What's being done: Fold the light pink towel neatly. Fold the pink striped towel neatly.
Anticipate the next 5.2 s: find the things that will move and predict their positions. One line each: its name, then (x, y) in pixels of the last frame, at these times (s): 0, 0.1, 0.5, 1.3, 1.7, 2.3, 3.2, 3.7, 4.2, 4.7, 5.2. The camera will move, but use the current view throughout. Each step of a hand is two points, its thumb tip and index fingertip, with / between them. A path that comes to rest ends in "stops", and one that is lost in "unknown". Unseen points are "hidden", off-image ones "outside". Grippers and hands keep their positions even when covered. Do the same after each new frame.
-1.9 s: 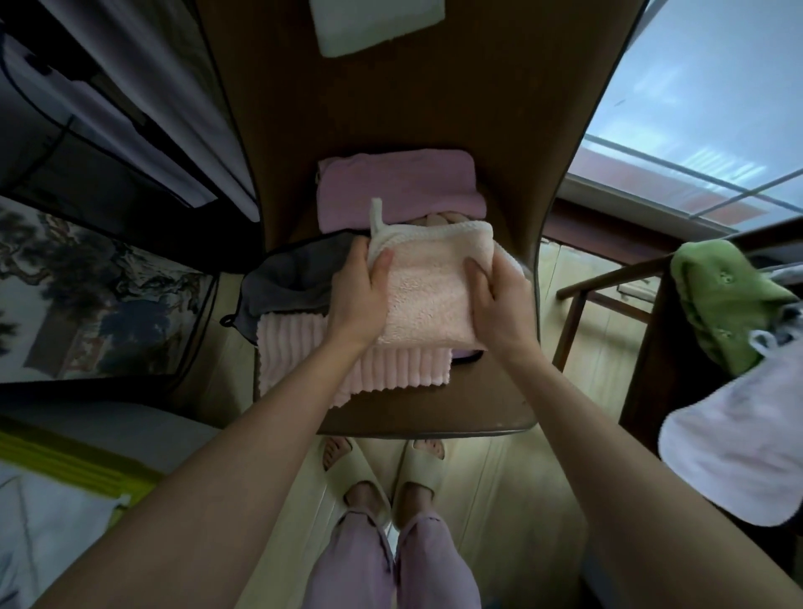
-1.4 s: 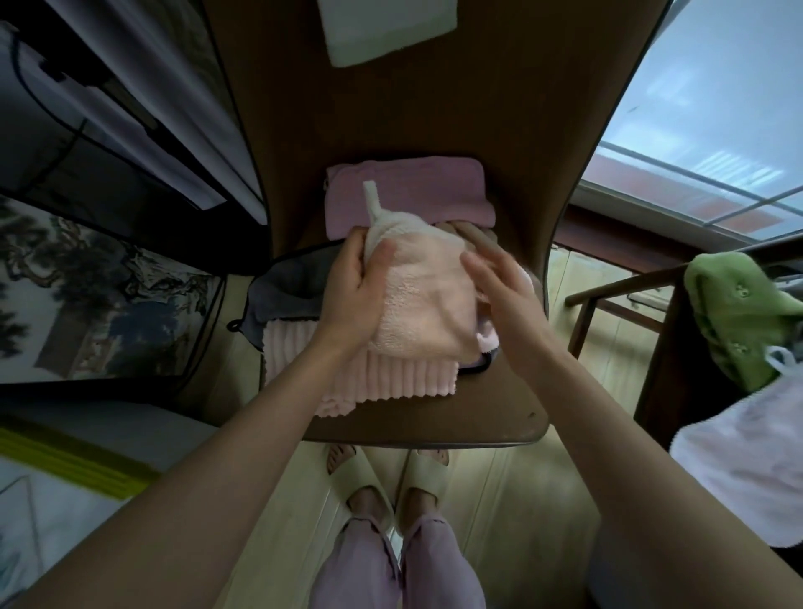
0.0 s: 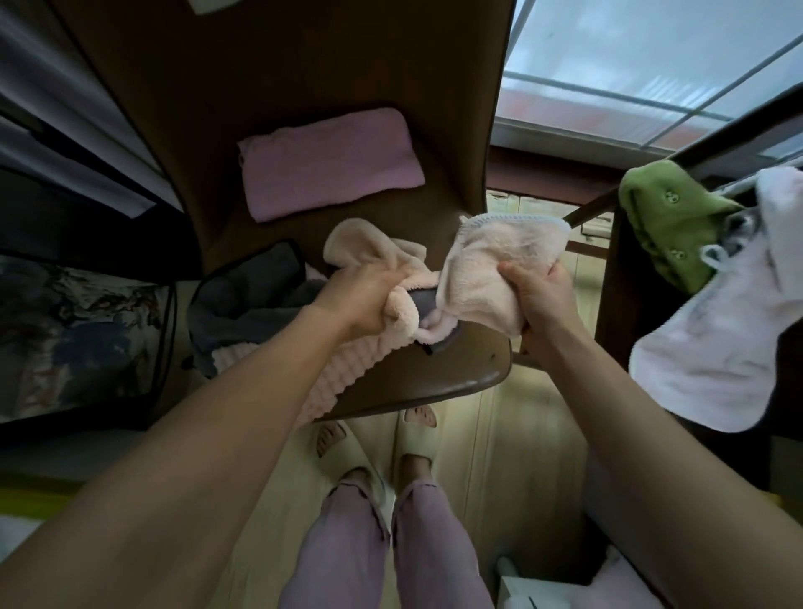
light pink towel with white trim: (499, 266) (499, 267) (436, 227) (448, 257) (465, 271) stops
pink striped towel: (354, 354) (341, 368) (333, 346) (348, 351) (350, 365) (358, 334) (248, 231) hidden hidden hidden hidden
small peach-pink towel: (370, 249) (338, 262) (266, 238) (262, 244) (200, 276) stops
dark gray towel: (257, 304) (243, 326) (268, 378) (275, 381) (280, 367) (311, 367) (297, 372) stops
left hand: (403, 316)/(422, 264) (399, 313)/(400, 273) (311, 260)/(278, 238) (333, 270)/(275, 237) (266, 309)/(260, 302) (290, 294)/(280, 271) outside/(100, 54) unknown
right hand: (498, 266)/(513, 246) (503, 271)/(521, 248) (436, 235)/(454, 218) (392, 249)/(401, 228) (336, 331)/(388, 296) (369, 289)/(355, 269) outside/(202, 5) unknown

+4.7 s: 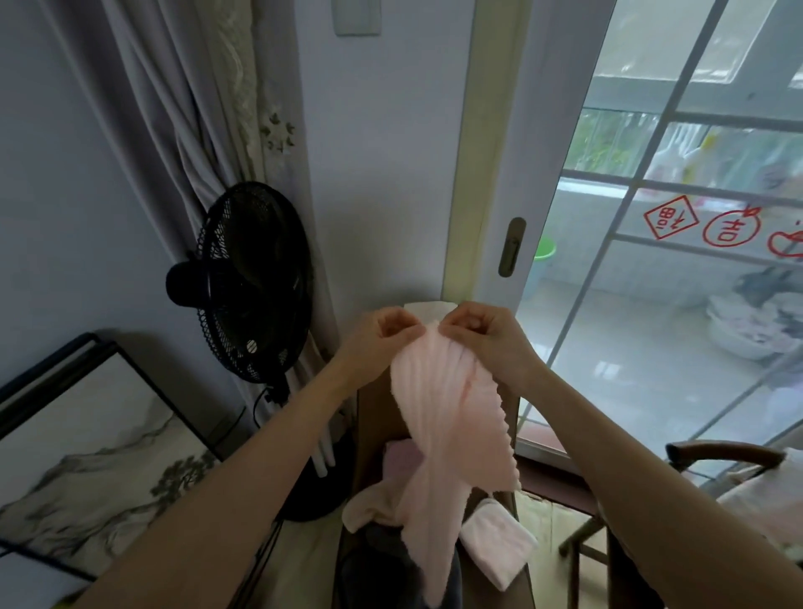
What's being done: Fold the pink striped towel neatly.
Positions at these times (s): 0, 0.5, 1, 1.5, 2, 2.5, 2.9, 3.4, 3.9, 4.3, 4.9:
pink striped towel: (449, 427) (433, 437) (412, 396) (453, 423) (458, 436) (456, 490) (429, 591) (454, 534) (438, 469) (432, 471) (423, 548)
left hand: (424, 328)/(427, 332) (443, 342)/(445, 358) (399, 295)/(405, 301) (426, 356)/(415, 356) (403, 355)/(401, 368) (363, 400)/(347, 437) (350, 484)/(336, 511) (396, 415)/(387, 420) (401, 376)/(397, 379) (398, 393)/(394, 395) (396, 557)/(392, 566)
right hand: (442, 328)/(441, 330) (456, 345)/(456, 339) (474, 334)/(471, 334) (481, 323)/(476, 328) (529, 341)/(526, 350) (522, 385)/(514, 392) (525, 492)/(514, 495) (516, 418)/(513, 430) (489, 377)/(484, 382) (472, 391)/(470, 395) (495, 546)/(492, 556)

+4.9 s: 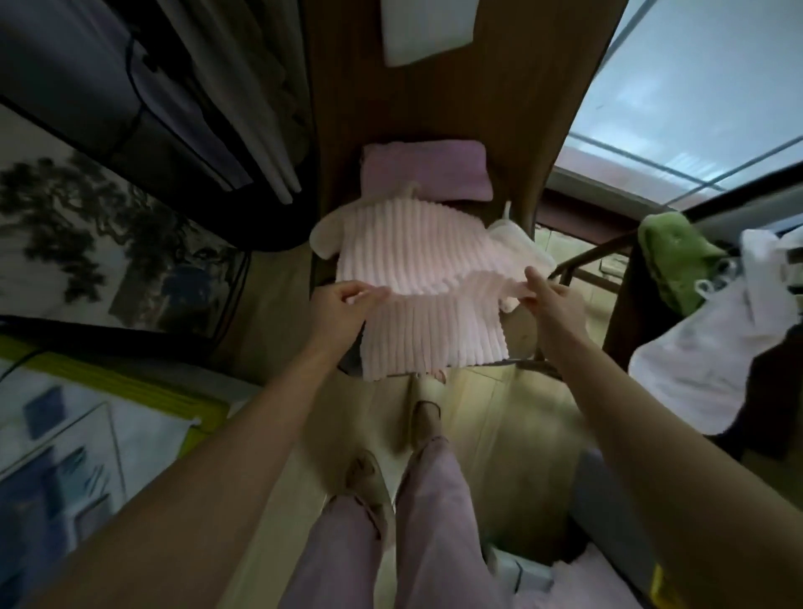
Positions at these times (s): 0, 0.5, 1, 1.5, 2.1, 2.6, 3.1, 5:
pink striped towel: (424, 276) (424, 292) (423, 287) (424, 289) (424, 294) (428, 303) (472, 320) (449, 266)
left hand: (387, 287)/(381, 297) (365, 356)/(350, 344) (357, 337)/(362, 345) (364, 342)/(359, 342) (377, 370)/(374, 371) (359, 360)/(357, 365) (305, 286)/(307, 299) (322, 233)/(308, 234)
right hand: (523, 272)/(516, 283) (493, 347)/(505, 340) (485, 349)/(488, 350) (482, 349)/(482, 348) (483, 354)/(483, 354) (504, 346)/(506, 347) (634, 301)/(642, 299) (597, 234)/(597, 233)

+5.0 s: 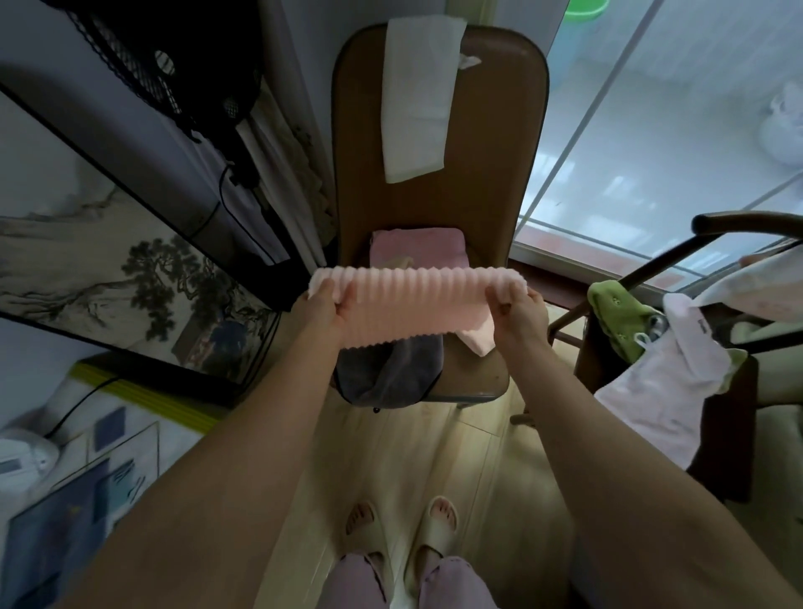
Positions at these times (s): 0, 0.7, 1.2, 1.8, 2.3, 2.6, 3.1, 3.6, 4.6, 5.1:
pink striped towel: (414, 301) (410, 343) (409, 356) (408, 331) (405, 327) (405, 329) (411, 330) (413, 328) (395, 295) (404, 297)
left hand: (335, 279)/(327, 281) (344, 375)/(336, 376) (348, 399)/(346, 387) (348, 337)/(350, 339) (361, 297)/(356, 308) (367, 301)/(358, 300) (394, 308)/(391, 306) (392, 297)/(392, 294) (387, 279)/(383, 278) (417, 295)/(405, 271)
right hand: (506, 281)/(508, 282) (489, 363)/(490, 365) (489, 393)/(477, 380) (469, 333)/(467, 336) (465, 304)/(464, 309) (443, 309)/(448, 308) (448, 313)/(443, 307) (445, 305)/(444, 295) (418, 270)/(438, 265) (445, 270)/(445, 273)

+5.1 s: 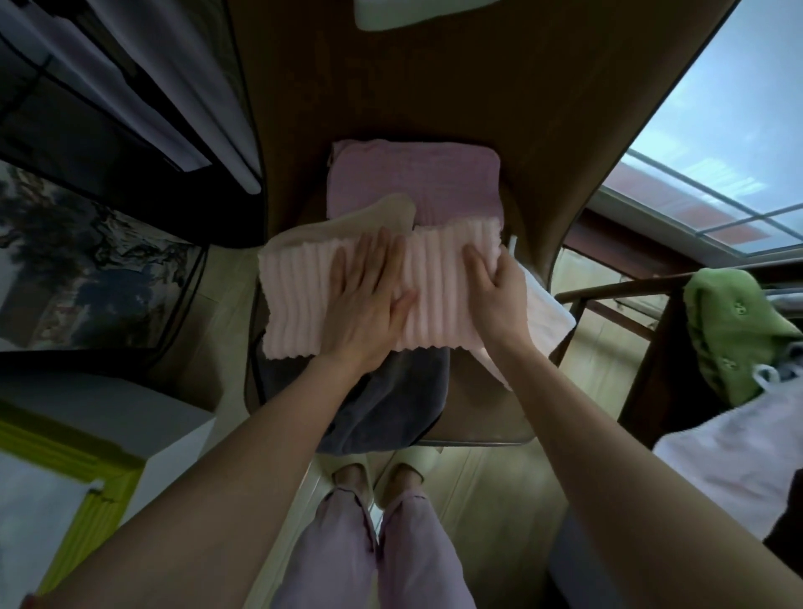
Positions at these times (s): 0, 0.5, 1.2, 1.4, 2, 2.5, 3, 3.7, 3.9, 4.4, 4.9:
pink striped towel: (386, 291) (404, 295) (313, 297) (308, 293) (324, 289) (326, 287) (325, 288) (341, 284) (345, 282) (336, 298) (339, 288)
left hand: (410, 290)/(390, 239) (392, 276)/(374, 233) (254, 253)/(297, 265) (257, 251)/(297, 254) (309, 260)/(300, 251) (297, 256)/(297, 241) (300, 254)/(307, 241) (295, 243)/(304, 237) (306, 239)/(311, 229) (306, 275)/(302, 270) (318, 265)/(315, 257)
right hand: (469, 247)/(467, 250) (480, 265)/(482, 268) (304, 285)/(309, 271) (303, 280)/(311, 269) (363, 247)/(371, 228) (355, 249)/(359, 230) (374, 271)/(364, 274) (379, 238)/(390, 234) (380, 240)/(383, 231) (356, 355)/(370, 302) (379, 304)/(377, 277)

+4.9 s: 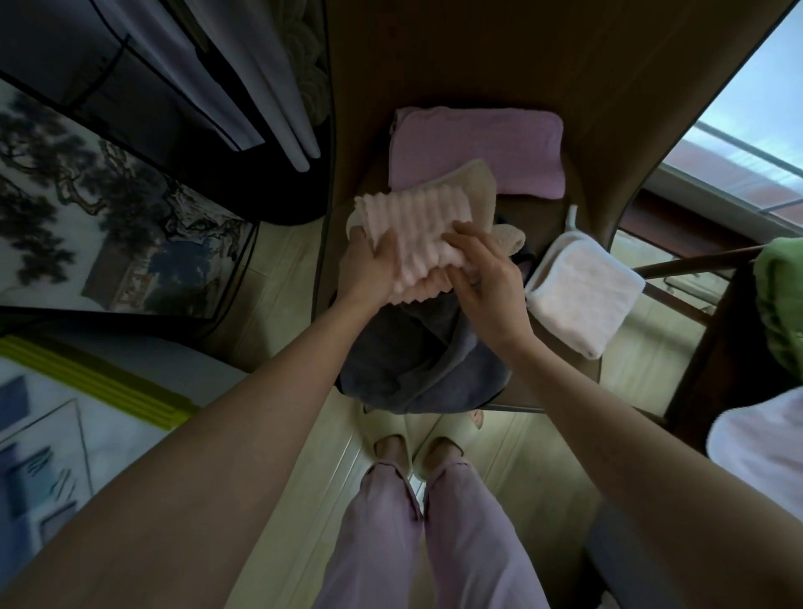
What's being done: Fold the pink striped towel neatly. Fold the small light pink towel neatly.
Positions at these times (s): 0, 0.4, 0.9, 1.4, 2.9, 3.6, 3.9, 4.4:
pink striped towel: (415, 242) (417, 249) (405, 249) (527, 202) (586, 269) (586, 255) stops
small peach-pink towel: (470, 195) (470, 195) (470, 195) (470, 195) (470, 195) (470, 195) (437, 219) (413, 231)
left hand: (386, 227)/(379, 221) (376, 235)/(377, 238) (375, 219)/(377, 226) (487, 150)/(521, 167) (561, 238)/(533, 227) (489, 224)/(487, 221) (389, 218)/(386, 207) (348, 212)/(331, 211)
right hand: (446, 263)/(444, 237) (463, 296)/(442, 262) (439, 239)/(437, 206) (550, 177)/(510, 186) (603, 271)/(602, 270) (550, 263)/(578, 227) (494, 214)/(492, 205) (450, 200)/(453, 190)

